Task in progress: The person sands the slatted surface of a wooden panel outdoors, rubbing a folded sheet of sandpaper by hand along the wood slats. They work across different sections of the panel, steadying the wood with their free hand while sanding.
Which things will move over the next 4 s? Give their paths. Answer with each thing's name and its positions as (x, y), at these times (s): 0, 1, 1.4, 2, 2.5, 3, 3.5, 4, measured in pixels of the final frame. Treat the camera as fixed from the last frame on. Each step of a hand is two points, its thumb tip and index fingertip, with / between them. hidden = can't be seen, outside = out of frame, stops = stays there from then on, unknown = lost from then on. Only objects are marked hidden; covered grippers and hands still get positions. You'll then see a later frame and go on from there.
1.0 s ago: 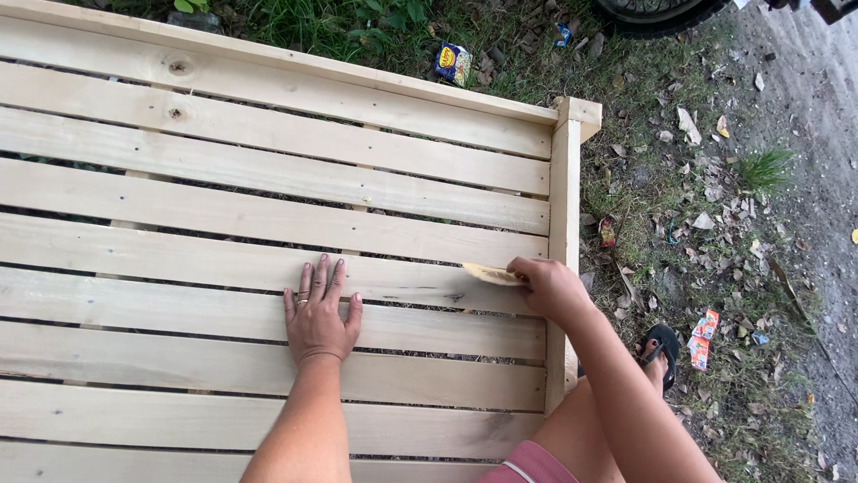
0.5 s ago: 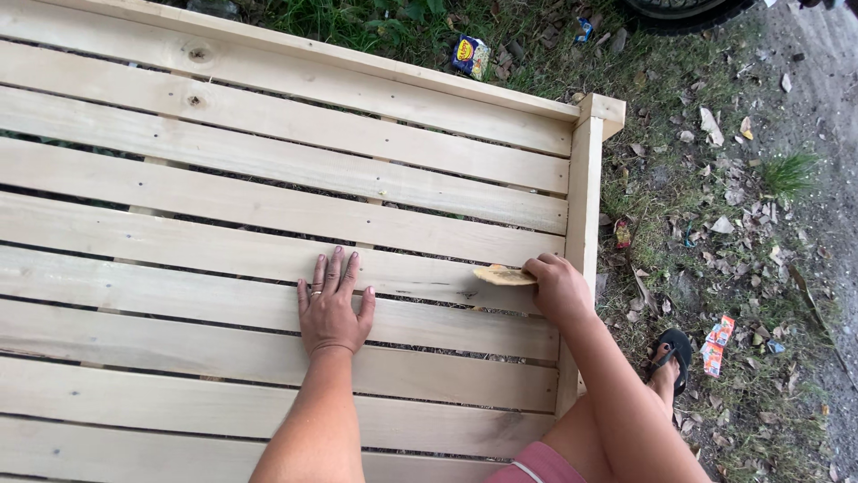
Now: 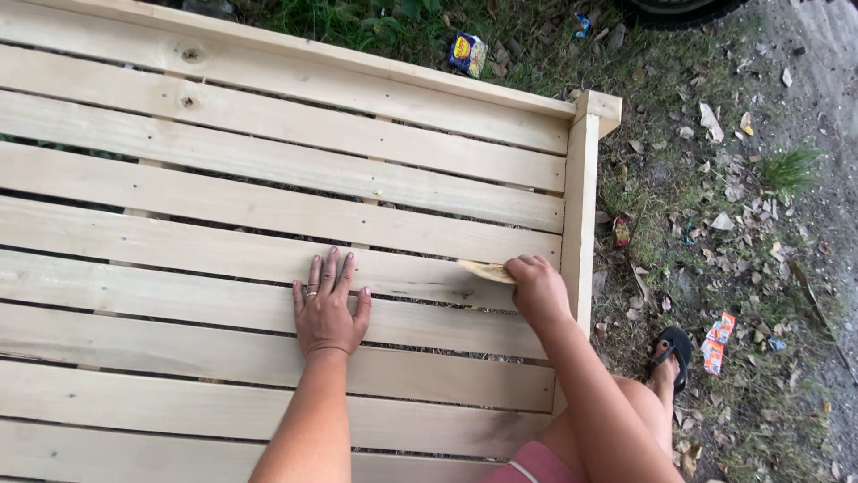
tan and black sandpaper sheet: (489, 271) (496, 264) (506, 256) (501, 255) (496, 271) (492, 290) (422, 282) (415, 241)
left hand: (366, 290)/(351, 253) (365, 291)/(349, 254) (365, 291)/(349, 254) (364, 292)/(348, 255) (361, 294)/(347, 257) (346, 293)/(338, 256) (350, 286)/(340, 251) (343, 281)/(330, 246)
right hand: (528, 273)/(516, 268) (527, 281)/(517, 271) (531, 280)/(521, 273) (527, 277)/(515, 270) (518, 297)/(512, 285) (493, 316)/(509, 278) (436, 302)/(437, 259) (458, 259)/(482, 226)

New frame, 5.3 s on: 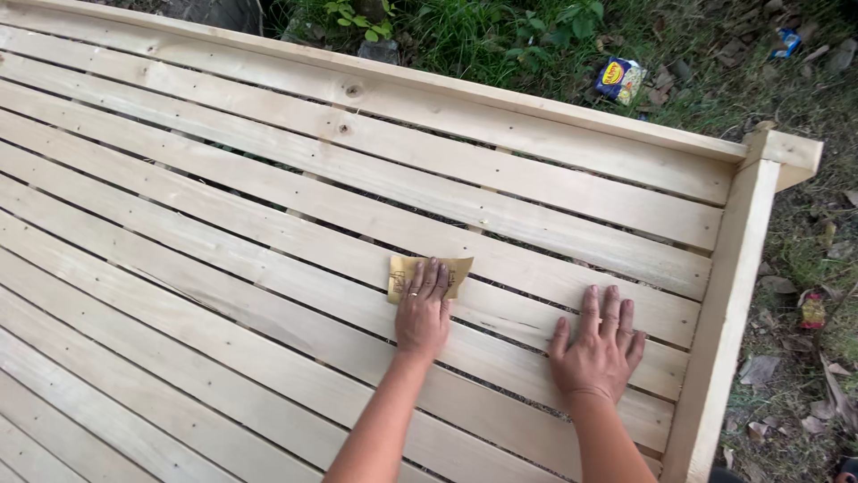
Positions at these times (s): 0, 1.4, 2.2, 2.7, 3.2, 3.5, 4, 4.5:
tan and black sandpaper sheet: (428, 278) (289, 226) (304, 229) stops
left hand: (446, 296)/(444, 263) (318, 226)/(303, 209) (333, 237)/(317, 218) (335, 233)/(325, 241) (330, 231)/(302, 231) (319, 235)/(300, 220) (312, 233)/(305, 225) (308, 234)/(298, 232)
right hand: (565, 319)/(594, 286) (522, 302)/(574, 279) stops

